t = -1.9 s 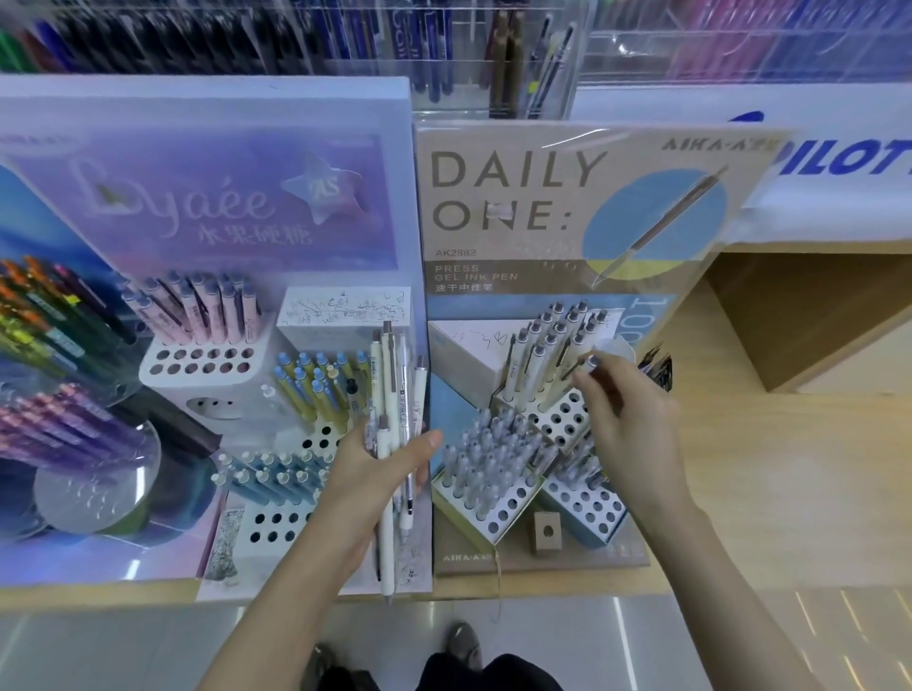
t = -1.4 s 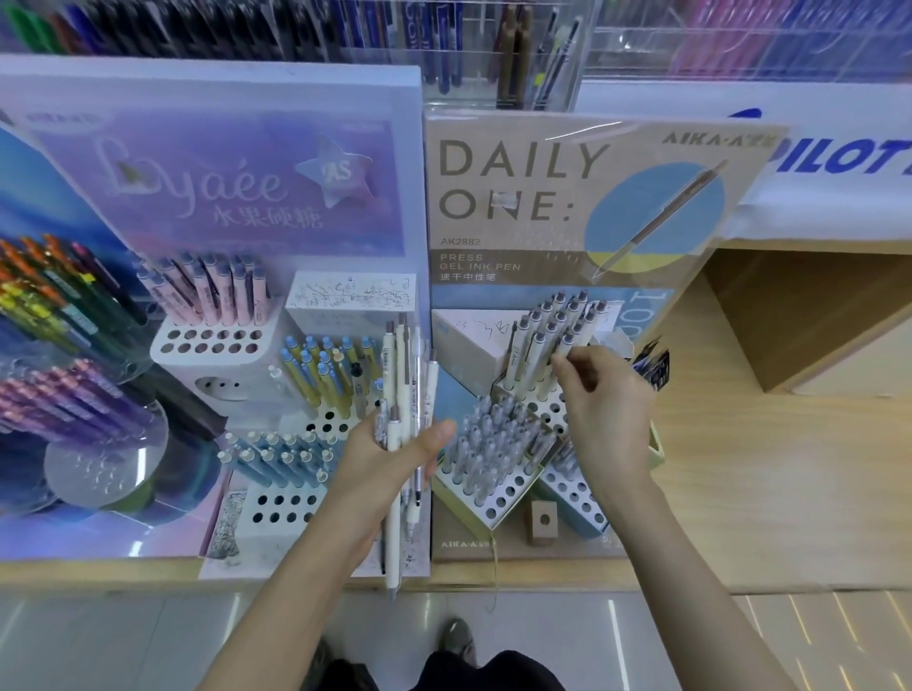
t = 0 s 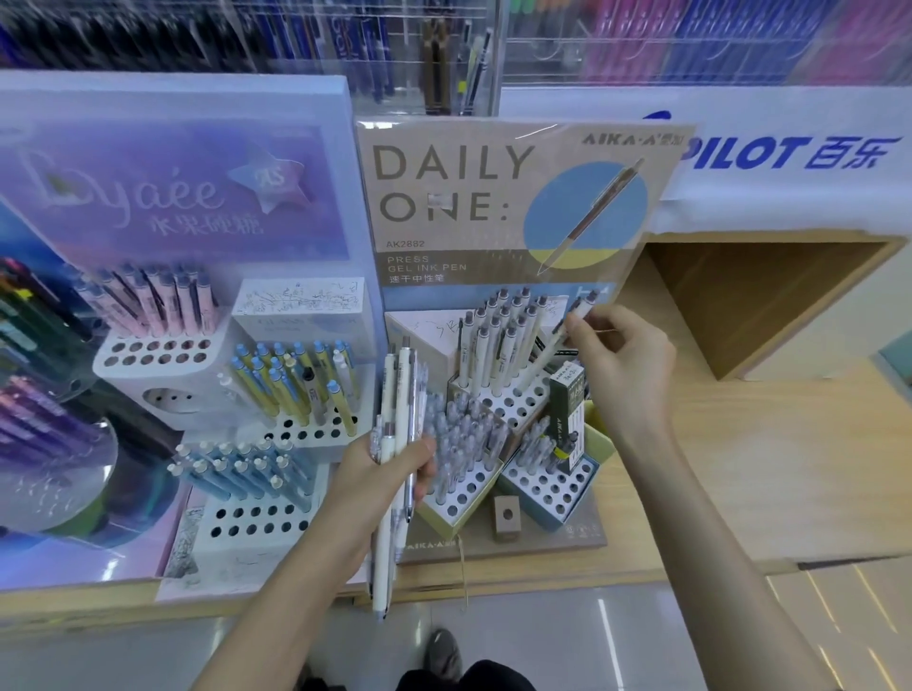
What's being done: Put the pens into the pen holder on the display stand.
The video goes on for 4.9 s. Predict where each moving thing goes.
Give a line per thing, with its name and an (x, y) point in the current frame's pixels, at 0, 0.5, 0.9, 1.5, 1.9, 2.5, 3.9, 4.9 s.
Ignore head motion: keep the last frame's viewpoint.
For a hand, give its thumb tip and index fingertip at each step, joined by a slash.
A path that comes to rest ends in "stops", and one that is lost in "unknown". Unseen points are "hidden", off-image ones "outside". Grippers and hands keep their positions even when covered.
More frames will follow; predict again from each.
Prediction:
bunch of white and clear pens: (395, 467) (381, 473) (393, 471) (404, 475) (410, 476) (404, 473) (397, 487) (349, 528)
white gel pen: (553, 346) (503, 372) (488, 380) hidden hidden hidden hidden hidden
white gel pen: hidden hidden hidden (434, 451) (514, 422) (564, 336) (549, 340) hidden
left hand: (431, 439)/(430, 453) (416, 441)/(414, 458) (426, 438)/(422, 434) (438, 448)/(443, 422) (446, 450)/(444, 443) (446, 443)/(439, 439) (442, 454)/(433, 447) (388, 476)/(384, 484)
right hand: (572, 314)/(567, 324) (508, 357)/(514, 370) (491, 358)/(498, 359) (437, 418)/(437, 426) (545, 368)/(542, 374) (582, 305)/(581, 300) (447, 377)/(455, 384) (522, 445)/(514, 421)

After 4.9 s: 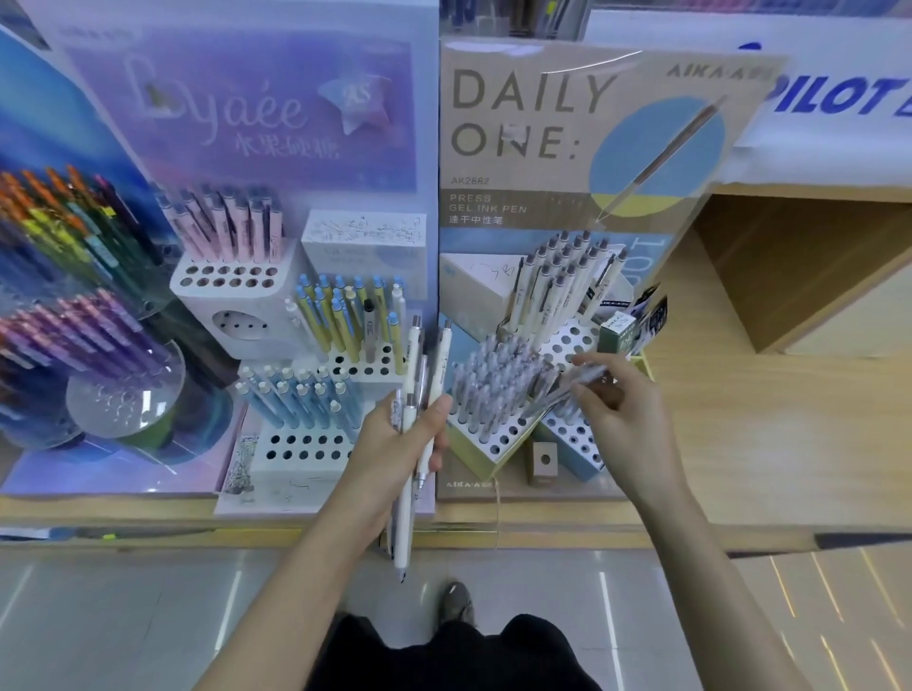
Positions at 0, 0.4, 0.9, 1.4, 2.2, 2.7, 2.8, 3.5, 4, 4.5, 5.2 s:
bunch of white and clear pens: (410, 445) (415, 443) (423, 435) (463, 406) (447, 397) (468, 396) (466, 393) (454, 347) (422, 384) (415, 411) (404, 421)
clear gel pen: (563, 390) (533, 406) (539, 398) hidden hidden hidden hidden hidden hidden hidden hidden
white gel pen: (433, 403) (442, 404) (455, 397) (542, 354) (599, 304) (584, 306) (585, 302) hidden hidden hidden hidden
clear gel pen: hidden hidden hidden hidden hidden hidden hidden (491, 387) (553, 391) (536, 415) (519, 421)
left hand: (450, 397)/(441, 410) (451, 393)/(446, 408) (468, 393)/(458, 406) (517, 358)/(503, 372) (477, 370)/(476, 358) (490, 359)/(496, 346) (489, 356)/(495, 342) (472, 300)/(472, 298) (442, 346)/(444, 349) (438, 371)/(437, 374) (430, 380)/(428, 384)
right hand: (574, 384)/(567, 361) (540, 407)/(544, 391) (540, 395)/(558, 381) (576, 293)/(567, 316) (608, 284)/(608, 289) (589, 285)/(597, 293) (589, 283)/(598, 293) (478, 384)/(473, 389) (548, 397)/(555, 383) (536, 415)/(543, 409) (528, 430)/(523, 420)

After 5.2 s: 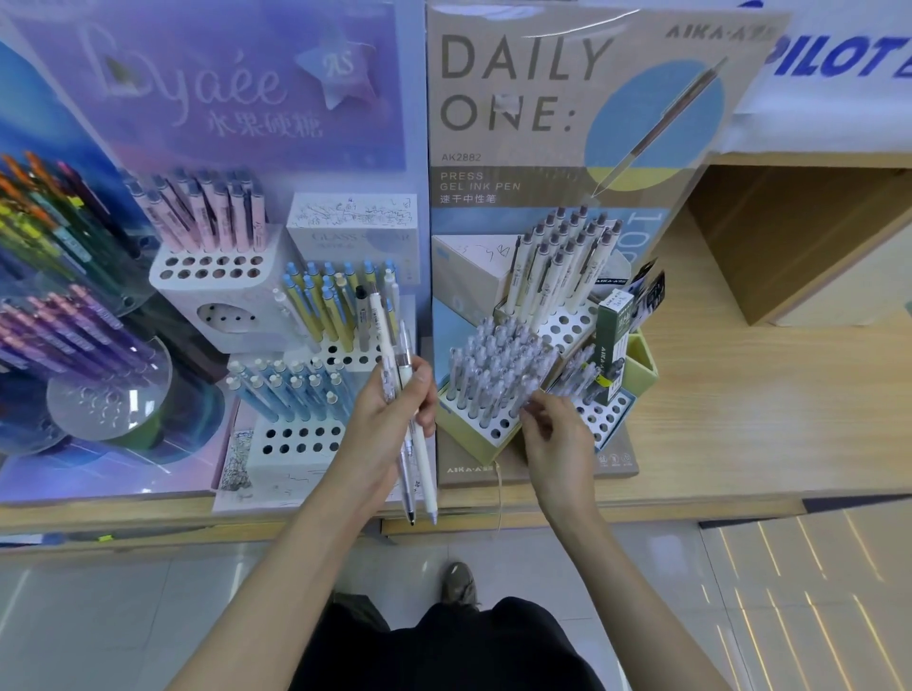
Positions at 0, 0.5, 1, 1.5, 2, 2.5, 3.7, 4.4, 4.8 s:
bunch of white and clear pens: (405, 410) (399, 413) (404, 416) (411, 416) (435, 407) (422, 409) (406, 430) (437, 405) (459, 349)
clear gel pen: hidden hidden hidden hidden (473, 377) (534, 387) (510, 403) hidden hidden
white gel pen: hidden hidden (414, 436) (418, 437) (443, 428) (433, 424) (414, 446) (466, 417) (608, 277)
white gel pen: hidden hidden hidden hidden hidden hidden hidden (456, 351) (473, 297)
left hand: (428, 368)/(428, 372) (428, 371)/(427, 376) (435, 367)/(444, 385) (443, 378)/(435, 389) (470, 367)/(481, 360) (444, 362)/(457, 366) (428, 390)/(427, 395) (468, 377)/(490, 379) (481, 321)/(500, 330)
right hand: (529, 413)/(523, 403) (521, 400)/(527, 376) (520, 389)/(526, 380) (525, 380)/(541, 381) (482, 340)/(483, 348) (545, 358)/(548, 366) (510, 392)/(525, 394) (495, 350)/(490, 353) (647, 245)/(644, 212)

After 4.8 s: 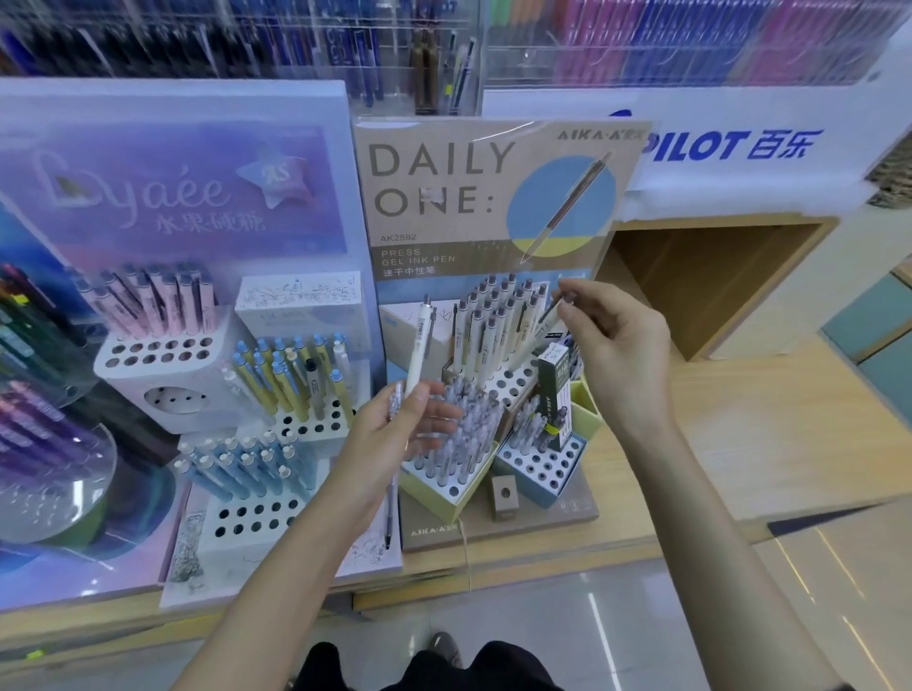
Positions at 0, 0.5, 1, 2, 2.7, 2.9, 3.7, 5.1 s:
bunch of white and clear pens: (406, 413) (414, 394) (419, 379) (403, 390) (412, 397) hidden hidden hidden
white gel pen: (534, 338) (536, 331) (528, 332) (520, 345) (513, 335) hidden hidden hidden
white gel pen: (416, 363) (420, 339) (422, 329) (403, 340) (425, 349) (457, 365) (525, 347) (515, 350)
clear gel pen: hidden hidden hidden hidden (400, 451) (412, 461) (382, 453) (404, 424)
left hand: (424, 385)/(444, 391) (432, 350)/(445, 353) (436, 341)/(449, 351) (418, 350)/(430, 359) (430, 356)/(451, 368) (461, 385)/(468, 396) (378, 399)/(370, 399) (418, 396)/(401, 385)
right hand: (564, 308)/(557, 280) (560, 310)/(551, 287) (544, 315)/(535, 289) (535, 330)/(527, 308) (512, 322)/(531, 299) (456, 337)/(470, 332) (541, 332)/(539, 301) (513, 337)/(533, 319)

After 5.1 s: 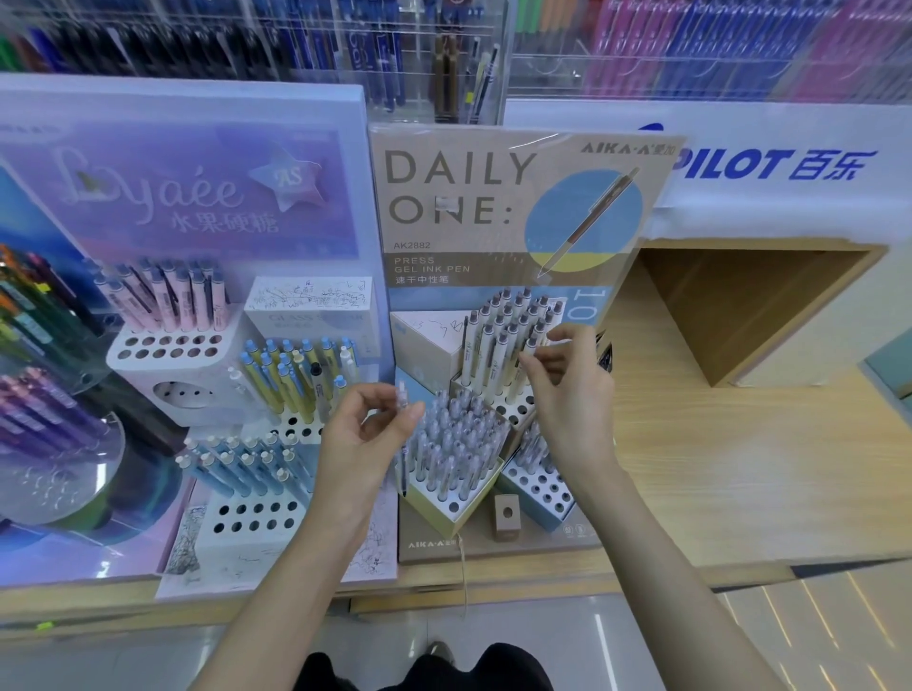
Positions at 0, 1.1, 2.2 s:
clear gel pen: (402, 439) (475, 475) (452, 489)
left hand: (419, 411)/(402, 397) (432, 475)/(432, 466) (422, 451)/(413, 414)
right hand: (523, 355)/(545, 337) (497, 454)/(493, 451) (457, 486)/(466, 482)

